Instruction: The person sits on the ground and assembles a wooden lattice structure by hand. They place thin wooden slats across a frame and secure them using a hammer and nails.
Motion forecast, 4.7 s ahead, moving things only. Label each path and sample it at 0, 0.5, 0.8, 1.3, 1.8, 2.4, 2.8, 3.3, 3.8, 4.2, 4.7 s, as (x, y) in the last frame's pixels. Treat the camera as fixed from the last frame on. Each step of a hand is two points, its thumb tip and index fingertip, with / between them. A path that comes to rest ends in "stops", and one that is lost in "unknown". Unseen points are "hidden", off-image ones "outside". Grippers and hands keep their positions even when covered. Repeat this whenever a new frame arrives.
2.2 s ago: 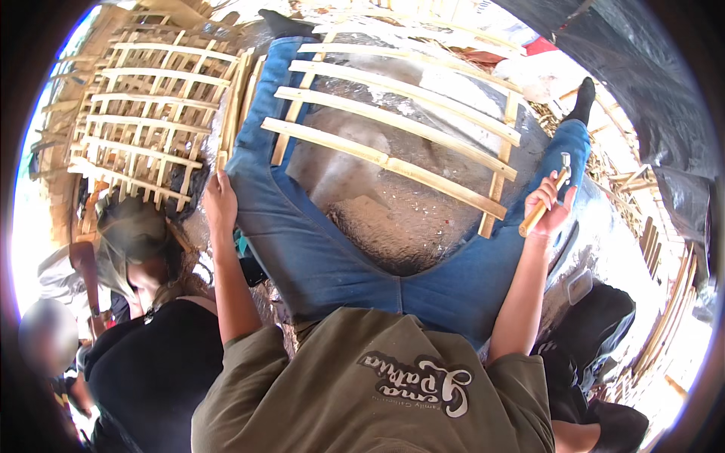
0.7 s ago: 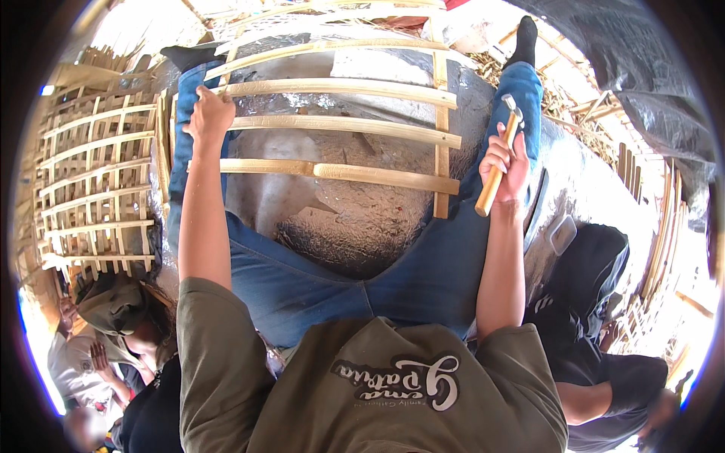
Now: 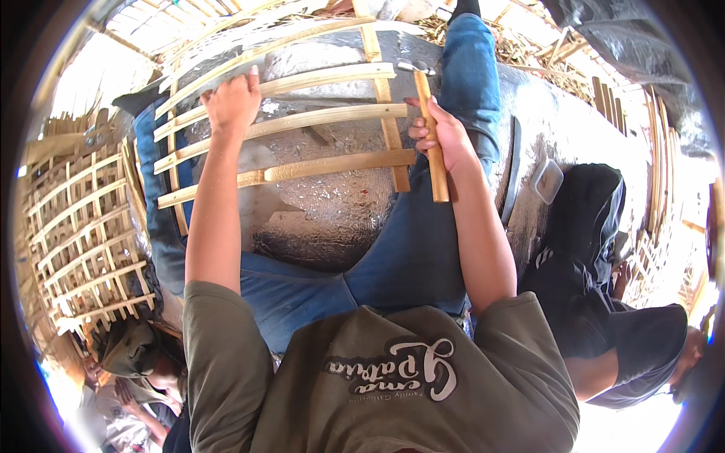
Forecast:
hammer with wooden handle: (431, 130) (436, 138) (434, 141) (435, 141) (439, 139) (444, 131) (447, 130) (450, 128) (447, 118) (431, 132) (422, 131)
left hand: (255, 73)/(247, 89) (255, 74)/(247, 88) (255, 74)/(248, 87) (256, 74)/(249, 87) (257, 73)/(245, 83) (257, 75)/(249, 91) (261, 76)/(256, 94) (180, 113)/(164, 118) (175, 112)/(152, 127) (178, 122)/(160, 138) (166, 115)/(154, 130)
right hand: (431, 99)/(410, 102) (426, 107)/(417, 108) (420, 114)/(411, 114) (420, 113)/(410, 112) (425, 111)/(412, 109) (437, 104)/(421, 102) (441, 102)/(425, 101) (442, 102)/(426, 101) (438, 102)/(432, 95) (417, 110)/(411, 105) (407, 114)/(403, 108)

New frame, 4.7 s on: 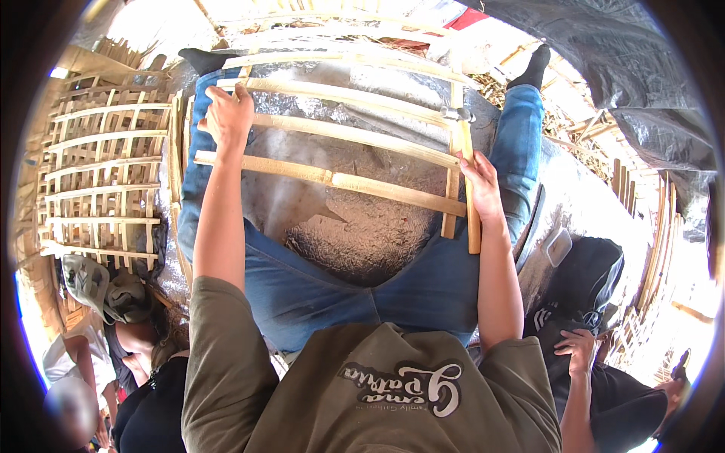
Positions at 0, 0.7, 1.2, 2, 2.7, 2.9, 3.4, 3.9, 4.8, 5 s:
hammer with wooden handle: (469, 179) (445, 217) (457, 216) (455, 215) (451, 216) (450, 213) (451, 216) (452, 215) (491, 146) (478, 140)
wooden slat lattice frame: (346, 111) (326, 128) (327, 136) (335, 135) (344, 137) stops
left hand: (239, 85)/(221, 95) (214, 94)/(197, 104) (229, 108)/(217, 117) (235, 114)/(225, 123) (249, 95)/(235, 87) (325, 67)/(311, 64) (333, 74)/(320, 83) (349, 84)/(323, 90) (357, 92)/(324, 93) (356, 93)/(323, 94)
right hand: (461, 161)/(458, 155) (431, 208)/(432, 200) (444, 205)/(445, 197) (444, 202)/(447, 196) (440, 206)/(447, 196) (441, 205)/(447, 196) (442, 204)/(450, 196) (442, 204)/(450, 192) (477, 121)/(494, 124) (455, 114)/(476, 126)

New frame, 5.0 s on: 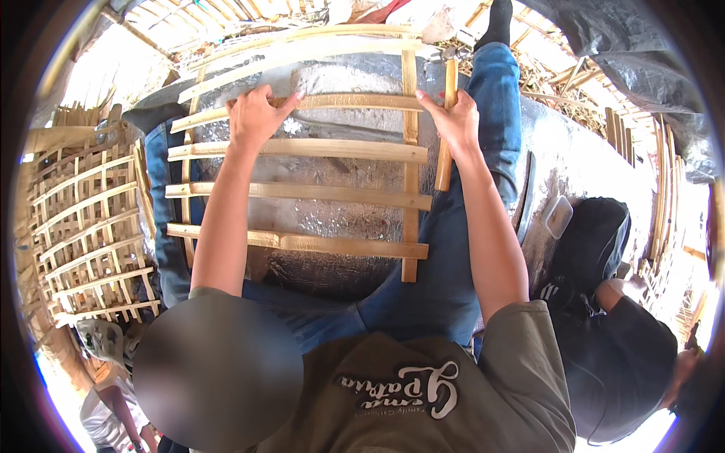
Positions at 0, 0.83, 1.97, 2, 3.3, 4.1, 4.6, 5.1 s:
hammer with wooden handle: (449, 119) (441, 124) (438, 129) (438, 129) (436, 127) (434, 124) (437, 126) (445, 124)
left hand: (303, 99)/(270, 108) (402, 111)/(400, 99) (391, 122)/(384, 123) (392, 123)/(385, 123) (399, 123)/(395, 120) (310, 3)/outside (299, 63)/(291, 45) (328, 55)/(310, 43)
right hand: (416, 96)/(443, 102) (413, 100)/(437, 113) (410, 101)/(431, 115) (409, 102)/(430, 116) (408, 98)/(428, 114) (406, 97)/(425, 112) (412, 98)/(429, 112) (419, 99)/(434, 111)

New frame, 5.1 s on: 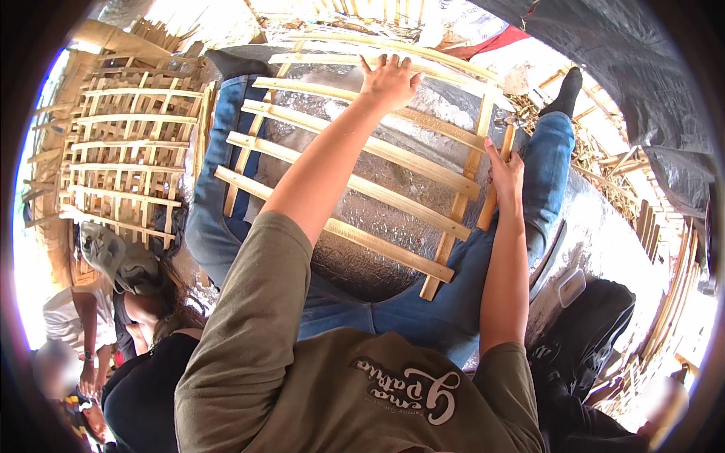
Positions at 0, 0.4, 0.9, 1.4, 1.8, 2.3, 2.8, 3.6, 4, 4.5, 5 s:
left hand: (420, 75)/(406, 58) (417, 78)/(404, 65) (426, 96)/(426, 70) (428, 103)/(430, 78) unknown

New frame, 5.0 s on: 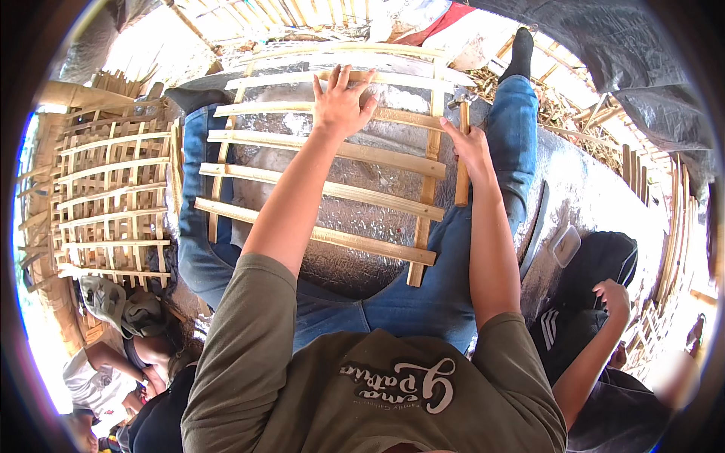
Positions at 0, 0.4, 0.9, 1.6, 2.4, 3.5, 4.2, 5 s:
hammer with wooden handle: (463, 151) (463, 150) (462, 149) (463, 149) (463, 151) (467, 151) (463, 150) (544, 208)
left hand: (376, 97)/(373, 72) (374, 97)/(373, 71) (420, 103)/(424, 76) unknown
right hand: (441, 119)/(457, 143) (441, 121)/(456, 141) (440, 120)/(456, 136) (440, 120)/(454, 139) (441, 121)/(454, 140) (450, 118)/(461, 132) (437, 118)/(454, 142) (545, 185)/(544, 183)

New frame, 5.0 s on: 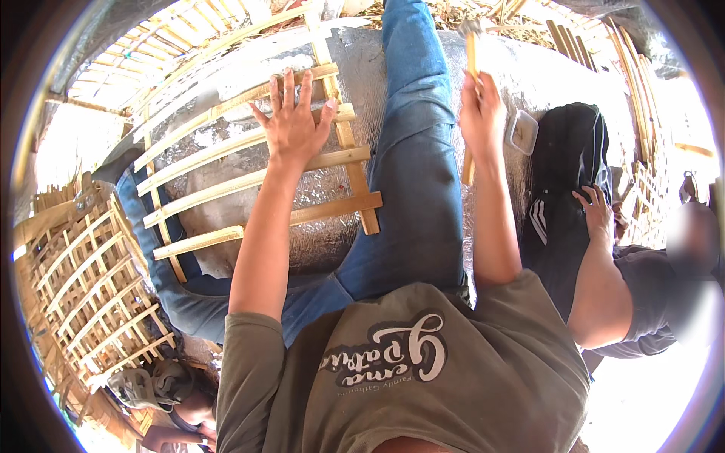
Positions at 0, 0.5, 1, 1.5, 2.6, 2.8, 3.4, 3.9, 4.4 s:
hammer with wooden handle: (472, 100) (461, 167) (460, 178) (460, 178) (460, 178) (460, 178) (460, 178) (460, 178) hidden
right hand: (466, 79)/(467, 78) (458, 170)/(467, 164) (524, 132)/(527, 128) (515, 138)/(520, 133) (516, 130)/(516, 129) (519, 129)/(519, 129) (524, 126)/(523, 123) (512, 97)/(514, 87) (439, 63)/(437, 51)

